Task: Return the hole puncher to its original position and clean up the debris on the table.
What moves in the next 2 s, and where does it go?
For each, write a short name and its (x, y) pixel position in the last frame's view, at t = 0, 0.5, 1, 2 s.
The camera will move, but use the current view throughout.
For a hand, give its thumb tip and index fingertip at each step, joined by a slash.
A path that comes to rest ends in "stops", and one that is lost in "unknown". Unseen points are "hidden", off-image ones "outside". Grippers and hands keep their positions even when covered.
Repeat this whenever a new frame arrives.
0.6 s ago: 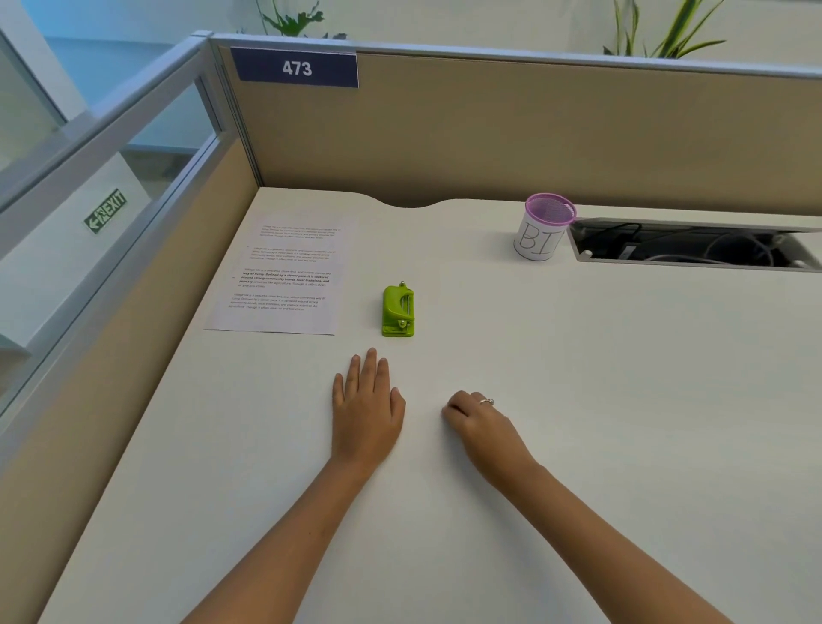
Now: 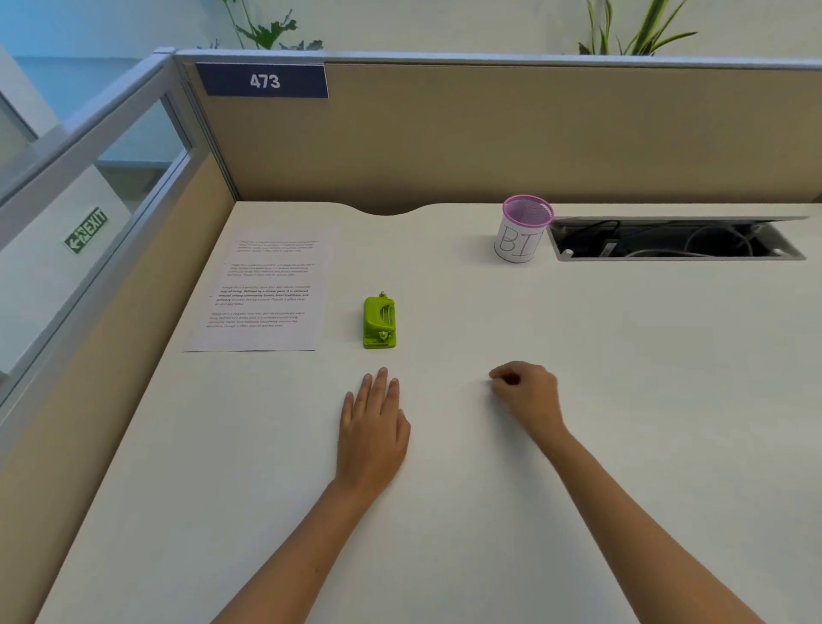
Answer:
tiny white paper scraps: (489, 378) (561, 339) (557, 193) hidden
left hand: (396, 414)/(391, 391) (465, 379)/(453, 358) (485, 342)/(465, 323) (488, 342)/(467, 321)
right hand: (499, 386)/(490, 381) (565, 340)/(559, 334) (561, 190)/(557, 190) (551, 185)/(549, 180)

